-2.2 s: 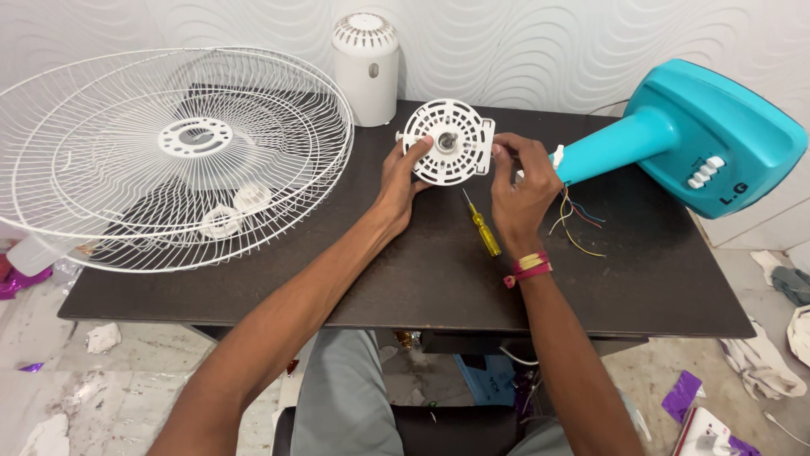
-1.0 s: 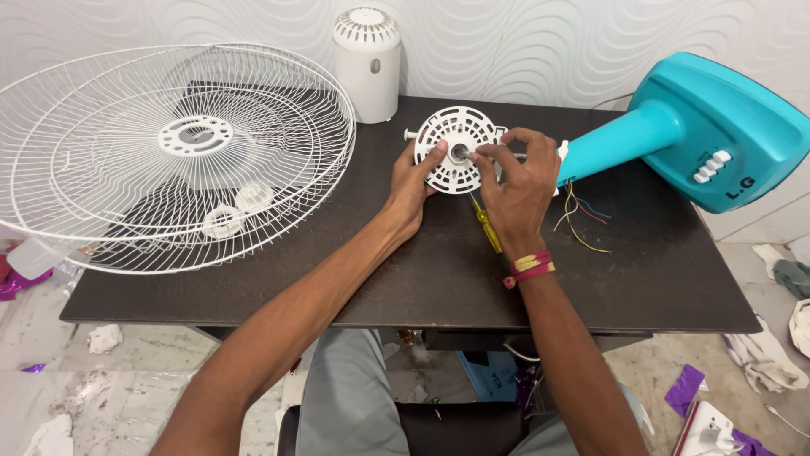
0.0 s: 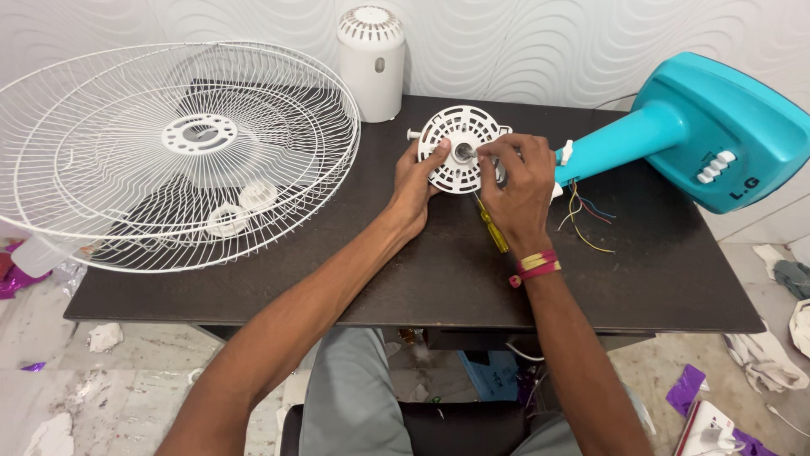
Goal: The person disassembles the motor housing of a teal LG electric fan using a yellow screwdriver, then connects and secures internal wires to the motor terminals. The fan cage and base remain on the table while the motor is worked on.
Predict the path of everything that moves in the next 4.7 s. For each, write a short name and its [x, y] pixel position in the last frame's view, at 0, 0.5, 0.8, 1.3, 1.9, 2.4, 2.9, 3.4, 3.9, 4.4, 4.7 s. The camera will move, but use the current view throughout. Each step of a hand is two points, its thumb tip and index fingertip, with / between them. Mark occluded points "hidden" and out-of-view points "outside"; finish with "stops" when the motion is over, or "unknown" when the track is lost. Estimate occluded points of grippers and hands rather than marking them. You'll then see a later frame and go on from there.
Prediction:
yellow screwdriver: [491, 228] [491, 228] [491, 228] [491, 228] [491, 228] [491, 228] [491, 228] [525, 226] [584, 161] [546, 150] [528, 149]
right hand: [482, 159]/[483, 153] [479, 161]/[481, 151] [479, 156]/[489, 152] [480, 160]/[486, 148] [483, 157]/[488, 150] [483, 155]/[488, 149] [503, 201]/[529, 188] [549, 217]/[550, 217] [596, 167]/[612, 157] [566, 148]/[582, 121] [543, 150]/[558, 113]

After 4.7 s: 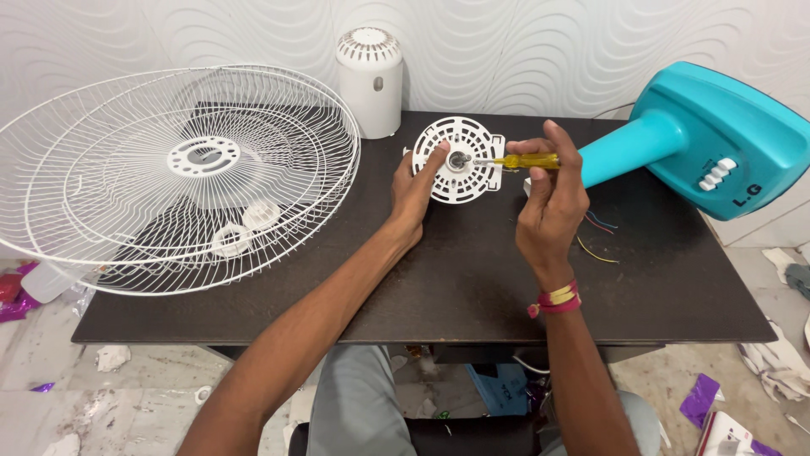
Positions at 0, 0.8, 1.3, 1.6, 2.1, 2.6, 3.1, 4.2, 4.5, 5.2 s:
yellow screwdriver: [521, 161] [503, 162] [496, 159] [499, 161] [499, 168] [505, 176] [510, 183] [499, 203] stops
left hand: [443, 148]/[441, 151] [444, 148]/[440, 152] [444, 148]/[440, 153] [443, 148]/[440, 152] [444, 149]/[441, 154] [446, 148]/[441, 152] [449, 153]/[438, 148] [465, 167]/[429, 143] [465, 173]/[435, 146] [466, 174]/[429, 141]
right hand: [538, 161]/[550, 124] [503, 167]/[514, 128] [508, 157]/[507, 134] [489, 161]/[510, 149] [497, 168]/[505, 136] [500, 174]/[512, 150] [511, 184]/[522, 182] [496, 206]/[513, 207] [496, 210]/[509, 223] [494, 209]/[500, 205]

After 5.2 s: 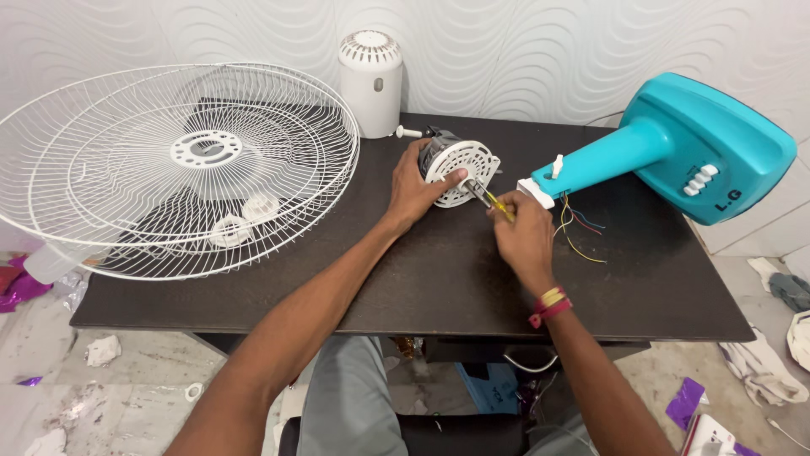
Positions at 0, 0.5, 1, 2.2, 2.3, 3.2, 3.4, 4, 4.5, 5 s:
fan motor with white round plate: [456, 167] [461, 166] [457, 165] [442, 156] [441, 157] [441, 145] [440, 144] [447, 151] stops
yellow screwdriver: [499, 205] [493, 199] [489, 198] [466, 248] stops
left hand: [467, 173]/[432, 141] [466, 183]/[439, 142] [459, 185]/[438, 141] [422, 151]/[405, 145] [413, 150]/[397, 138] [456, 204]/[462, 191] [452, 202]/[467, 183] [467, 204]/[481, 195] [470, 207]/[489, 191] [469, 208]/[483, 201]
right hand: [493, 208]/[498, 205] [497, 208]/[504, 213] [500, 196]/[501, 206] [483, 199]/[497, 177] [477, 197]/[483, 181] [483, 201]/[485, 183] [488, 204]/[483, 190] [497, 218]/[491, 201] [515, 201]/[511, 201] [522, 201]/[518, 197]

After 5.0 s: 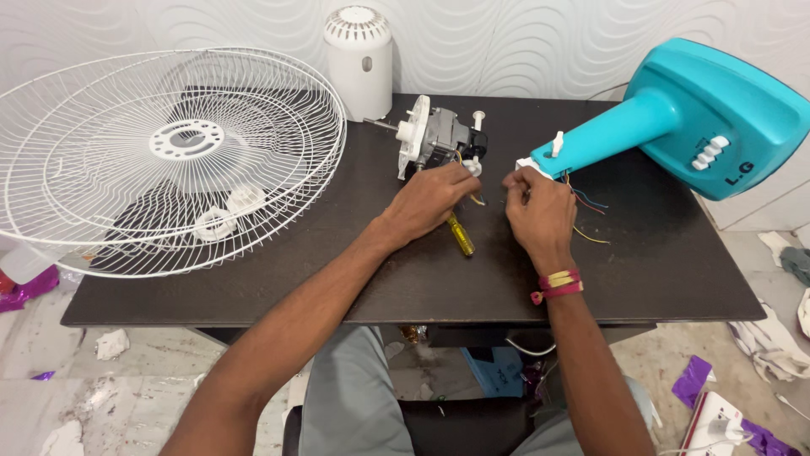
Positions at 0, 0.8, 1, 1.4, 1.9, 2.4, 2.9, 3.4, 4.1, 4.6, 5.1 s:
yellow wire of the fan base: [580, 232] [580, 232] [580, 232] [580, 232] [580, 232] [580, 232] [572, 212] [545, 195] [503, 191] [519, 230] [497, 213]
left hand: [461, 194]/[475, 186] [478, 180]/[472, 179] [481, 182]/[472, 178] [479, 182]/[475, 179] [475, 177]/[474, 172] [475, 179]/[474, 175] [474, 174]/[471, 174] [473, 190]/[496, 190] [482, 179]/[489, 174] [483, 173]/[488, 170] [480, 175]/[486, 166]
right hand: [516, 185]/[512, 181] [475, 190]/[484, 181] [483, 185]/[488, 172] [494, 186]/[499, 183] [478, 192]/[490, 178] [532, 177]/[538, 177] [580, 237]/[588, 238] [519, 205]/[502, 216] [463, 201]/[453, 226] [539, 226]/[521, 207] [502, 221]/[498, 215]

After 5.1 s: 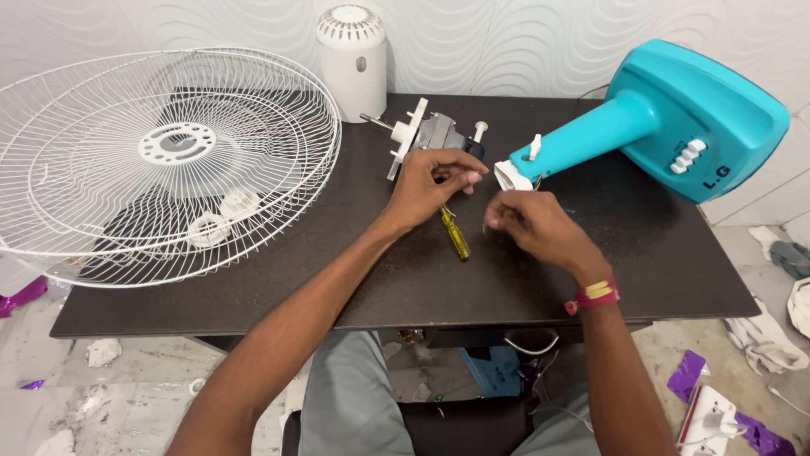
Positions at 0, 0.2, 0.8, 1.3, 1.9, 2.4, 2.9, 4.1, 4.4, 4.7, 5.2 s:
yellow wire of the fan base: [494, 215] [488, 189] [482, 180] [484, 189] [484, 197] [484, 198] [484, 192] [489, 190] [480, 189] [483, 192] [486, 186]
left hand: [477, 177]/[483, 168] [474, 169]/[476, 158] [474, 174]/[475, 167] [480, 181]/[481, 177] [480, 191]/[478, 189] [481, 194]/[479, 190] [484, 202]/[482, 191] [463, 187]/[473, 178] stops
right hand: [499, 223]/[494, 217] [488, 191]/[489, 187] [480, 181]/[479, 182] [490, 179]/[489, 170] [494, 186]/[484, 182] [486, 197]/[489, 188] [485, 188]/[494, 186] [489, 191]/[493, 180] [481, 192]/[488, 185] [486, 194]/[490, 198] [496, 187]/[499, 177]

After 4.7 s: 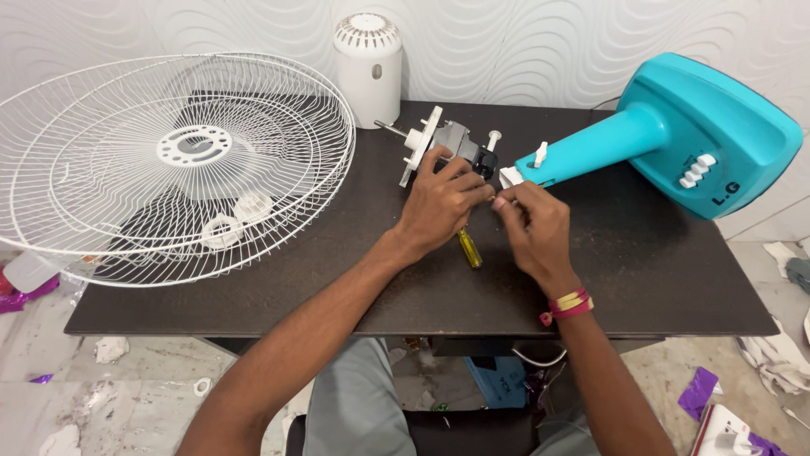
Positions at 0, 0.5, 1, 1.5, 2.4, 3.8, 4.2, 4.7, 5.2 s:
yellow wire of the fan base: [495, 198] [499, 192] [496, 192] [510, 191] [506, 193] [501, 193] [500, 193] [506, 193] [497, 194]
right hand: [499, 200]/[502, 204] [509, 193]/[512, 183] [497, 193]/[505, 191] [508, 192]/[495, 211] [507, 197]/[496, 214] [520, 193]/[510, 202] [501, 195]/[506, 191] [521, 190]/[497, 211] [498, 199]/[504, 193]

